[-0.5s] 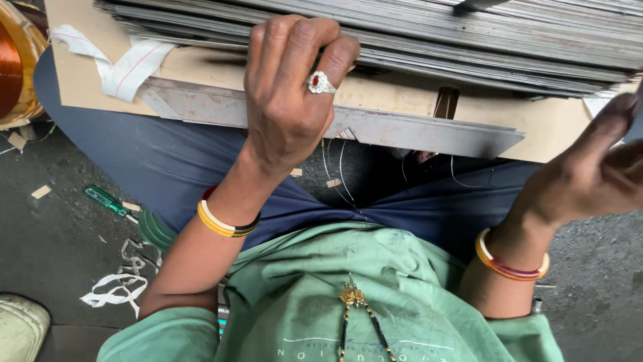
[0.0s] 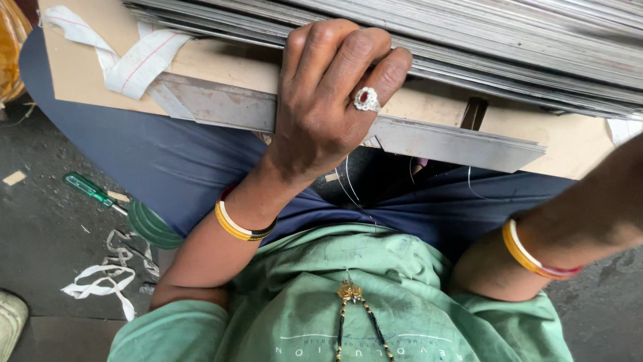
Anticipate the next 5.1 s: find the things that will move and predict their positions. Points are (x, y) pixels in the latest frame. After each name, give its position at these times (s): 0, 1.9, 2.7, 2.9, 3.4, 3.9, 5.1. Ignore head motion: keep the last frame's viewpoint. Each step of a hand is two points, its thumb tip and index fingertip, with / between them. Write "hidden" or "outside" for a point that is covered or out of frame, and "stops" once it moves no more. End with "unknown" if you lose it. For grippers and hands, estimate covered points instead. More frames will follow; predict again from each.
long grey steel lamination strip with mitred ends: (380, 133) (380, 133) (380, 133) (380, 133) (380, 133) (380, 133) (362, 124)
left hand: (388, 66)/(402, 53) (299, 47)/(313, 35) (302, 46)/(304, 51) (282, 47)/(294, 48) (258, 52)/(264, 56) (251, 55)/(255, 62) (355, 140)/(356, 104)
right hand: (597, 106)/(625, 98) (549, 99)/(556, 101) (532, 102)/(530, 107) (515, 113)/(521, 102) (497, 122)/(517, 104) (503, 106)/(511, 107) (377, 135)/(395, 111)

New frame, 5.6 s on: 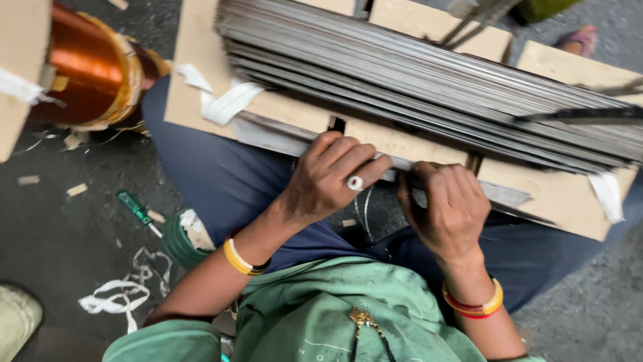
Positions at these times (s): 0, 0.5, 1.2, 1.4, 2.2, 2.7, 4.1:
long grey steel lamination strip with mitred ends: (394, 163) (391, 126) (381, 126) (383, 124) (377, 123) (396, 137) (391, 128)
left hand: (376, 168)/(385, 156) (240, 82)/(224, 66) (251, 89)/(240, 70) (252, 87)/(241, 74) (252, 91)/(235, 74) (317, 107)/(316, 99) (317, 100)/(314, 106)
right hand: (405, 174)/(417, 164) (446, 162)/(446, 150) (437, 157)/(440, 148) (436, 152)/(433, 141) (415, 140)/(415, 130) (456, 156)/(463, 158) (466, 146)/(466, 158)

